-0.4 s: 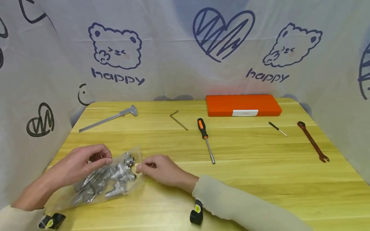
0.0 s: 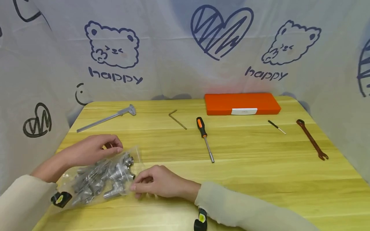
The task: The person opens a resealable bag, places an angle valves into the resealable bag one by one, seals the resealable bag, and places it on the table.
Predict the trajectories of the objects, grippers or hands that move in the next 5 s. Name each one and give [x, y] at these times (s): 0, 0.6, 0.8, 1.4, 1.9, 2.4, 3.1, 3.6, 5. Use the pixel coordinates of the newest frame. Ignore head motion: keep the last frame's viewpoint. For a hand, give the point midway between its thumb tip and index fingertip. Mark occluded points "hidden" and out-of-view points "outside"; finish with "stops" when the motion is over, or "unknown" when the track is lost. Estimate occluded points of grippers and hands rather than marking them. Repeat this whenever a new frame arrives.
clear resealable bag of valves: [101, 179] [102, 180] [111, 176] [142, 139] [148, 143] stops
left hand: [125, 149] [133, 147] [129, 137] [109, 116] [112, 122] [110, 121] [119, 122] stops
right hand: [133, 186] [140, 187] [150, 173] [173, 113] [176, 117] [174, 115] [170, 111] [123, 125] [172, 116]

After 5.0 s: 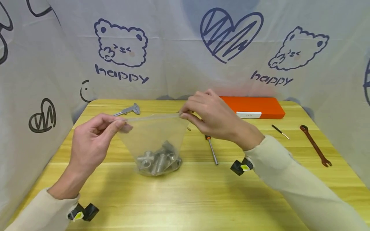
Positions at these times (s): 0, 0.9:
left hand: [127, 122] [118, 128]
right hand: [181, 117] [188, 124]

